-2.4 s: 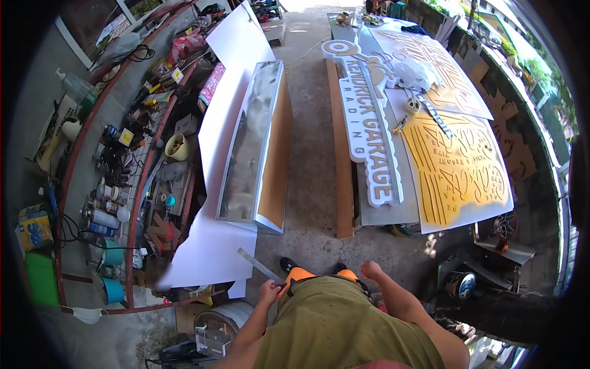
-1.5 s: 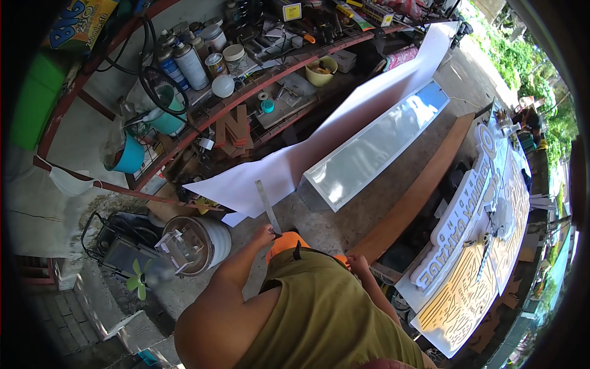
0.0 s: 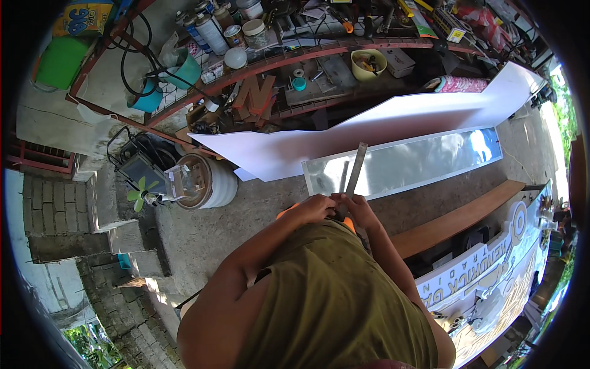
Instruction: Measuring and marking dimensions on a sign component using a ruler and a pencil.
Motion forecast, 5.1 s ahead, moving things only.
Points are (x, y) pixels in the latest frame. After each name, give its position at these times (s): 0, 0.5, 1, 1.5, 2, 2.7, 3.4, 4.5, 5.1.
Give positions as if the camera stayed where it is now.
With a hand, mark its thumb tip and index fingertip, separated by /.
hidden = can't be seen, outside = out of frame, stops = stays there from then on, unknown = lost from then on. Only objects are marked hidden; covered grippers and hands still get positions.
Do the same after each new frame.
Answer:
metal try square with black handle: (355, 175) (368, 195) (368, 179) (352, 179) (344, 185) (345, 180) (339, 184) (298, 154) (290, 153)
left hand: (332, 215)/(335, 210) (331, 217)/(335, 214) (339, 213)/(341, 211) (349, 200)/(342, 198) (353, 200)/(349, 200) (350, 202)/(342, 200) (343, 202)/(342, 198) (210, 111)/(214, 111) (167, 82)/(166, 74)
right hand: (343, 197)/(334, 197) (416, 163)/(403, 158) (350, 203)/(346, 204) (348, 209)/(343, 211) (350, 210)/(345, 208) (347, 211)/(344, 212) (343, 210)/(341, 211) (296, 175)/(295, 177) (289, 171)/(288, 172)

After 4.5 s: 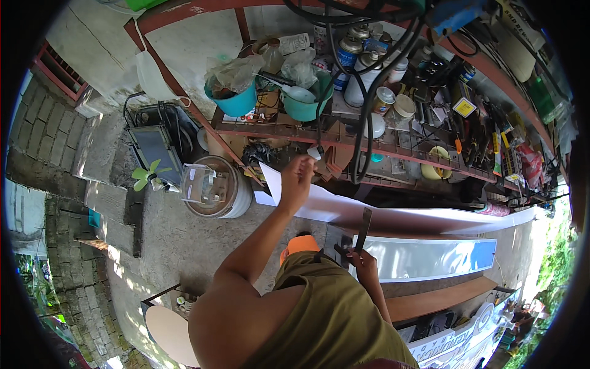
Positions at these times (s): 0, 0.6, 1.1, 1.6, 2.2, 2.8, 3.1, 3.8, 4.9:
metal try square with black handle: (362, 233) (356, 230) (354, 230) (355, 231) (346, 231) (359, 234) (381, 239) (392, 243) (396, 241)
small black cylindrical tool: (275, 78) (275, 82) (298, 68) (298, 66) (268, 74) (337, 160) (365, 117) hidden hidden
left hand: (311, 162)/(312, 162) (284, 101)/(284, 88) (298, 89)/(303, 72) (295, 86)/(300, 70) (287, 96)/(286, 84) (358, 156)/(360, 149) (395, 118)/(397, 109) (398, 94)/(384, 74) (407, 71)/(398, 73)
right hand: (354, 253)/(351, 252) (350, 248)/(347, 247) (349, 247)/(347, 246) (349, 247)/(346, 248) (344, 246)/(342, 244) (357, 253)/(355, 249) (375, 256)/(372, 252) (385, 258)/(382, 254) (388, 255)/(385, 251)

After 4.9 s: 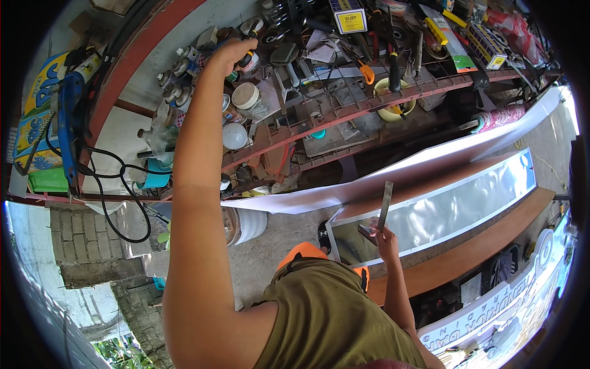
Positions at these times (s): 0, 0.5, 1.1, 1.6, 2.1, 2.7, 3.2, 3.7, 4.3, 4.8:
metal try square with black handle: (383, 210) (385, 213) (385, 212) (386, 212) (390, 214) (390, 220) stops
white plastic jar with grey lid: (247, 60) (246, 57) (246, 53) (242, 55) (243, 56) (247, 57) (238, 57) (230, 40) (240, 51) (244, 58)
left hand: (258, 45)/(253, 54) (279, 50)/(251, 45) (253, 49)/(243, 41) (236, 46)/(224, 33) (240, 47)/(226, 30) (250, 59)/(236, 35) (247, 52)/(230, 41) (235, 28)/(214, 19) (247, 41)/(226, 38) (252, 41)/(232, 32)
right hand: (377, 230)/(374, 226) (378, 233)/(374, 230) (378, 234)/(375, 230) (379, 234)/(375, 231) (381, 237)/(376, 235) stops

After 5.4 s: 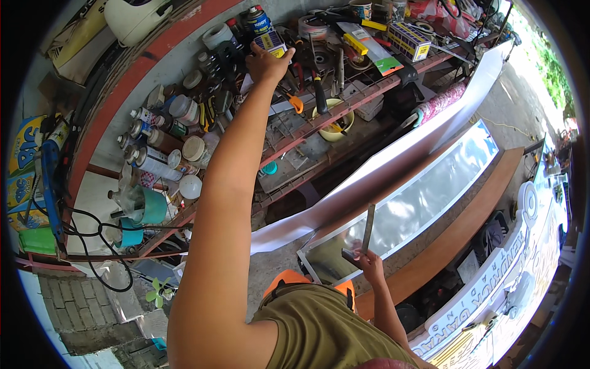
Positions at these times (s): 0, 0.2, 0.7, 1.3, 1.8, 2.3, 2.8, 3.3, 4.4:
metal try square with black handle: (368, 232) (377, 238) (377, 238) (375, 237) (379, 238) (380, 238) (366, 232) (350, 234) (333, 271)
yellow and purple cardboard box: (271, 43) (270, 40) (234, 30) (245, 38) (263, 43) (277, 50) stops
left hand: (295, 54)/(251, 43) (291, 49)/(253, 47) (233, 30)/(209, 35) (249, 38)/(224, 42) (274, 46)/(244, 43) (292, 60)/(266, 48) (313, 232)/(316, 230) (267, 253)/(267, 254) (278, 253)/(278, 253)
right hand: (362, 255)/(357, 252) (368, 260)/(364, 257) (368, 260)/(363, 256) (367, 262)/(362, 258) (369, 263)/(364, 259) (370, 261)/(365, 257) (359, 256)/(355, 252) (347, 259)/(342, 254) (329, 296)/(328, 291)

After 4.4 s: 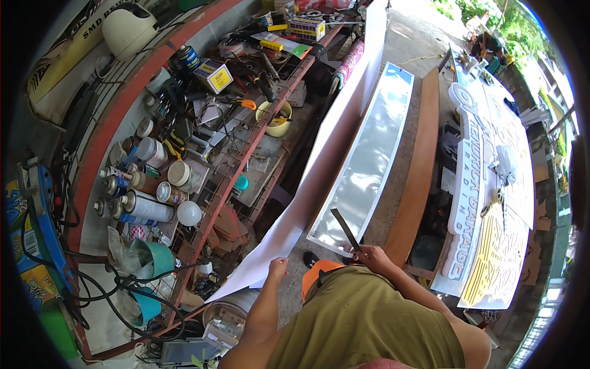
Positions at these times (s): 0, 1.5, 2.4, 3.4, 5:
metal try square with black handle: (347, 232) (436, 218) (444, 146) (469, 130) (473, 121)
Kendrick Garage motorcycle sign: (472, 180) (472, 180) (472, 180) (472, 180) (470, 160)
left hand: (288, 260)/(288, 261) (364, 208)/(363, 207) (395, 135)/(394, 134) (449, 95)/(435, 95) (452, 98)/(451, 88)
right hand: (359, 254)/(354, 252) (437, 238)/(434, 234) (448, 161)/(444, 161) (468, 131)/(465, 132) (471, 121)/(469, 121)

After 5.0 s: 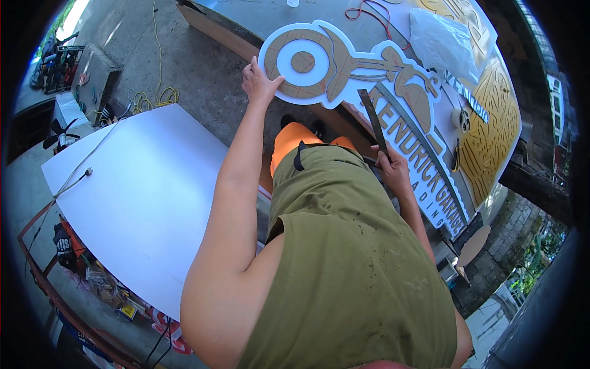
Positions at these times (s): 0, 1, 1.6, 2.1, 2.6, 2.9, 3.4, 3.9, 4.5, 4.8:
metal try square with black handle: (376, 128) (379, 129) (341, 98) (254, 76) (263, 45) (263, 36) (238, 28) (230, 21) (227, 18) (227, 17)
Kendrick Garage motorcycle sign: (401, 134) (405, 136) (397, 122) stops
left hand: (281, 78)/(254, 61) (273, 62)/(285, 40) (239, 113)/(245, 115) (197, 127)/(202, 121) (206, 98)/(209, 93) (172, 14)/(175, 14) outside outside outside outside
right hand: (380, 153)/(374, 148) (384, 154)/(378, 149) (355, 125)/(348, 123) (263, 93)/(261, 92) (266, 67)/(263, 66) (261, 57)/(259, 57) (220, 50)/(220, 48) (211, 43)/(213, 43) (210, 39)/(211, 37) (210, 38)/(211, 36)

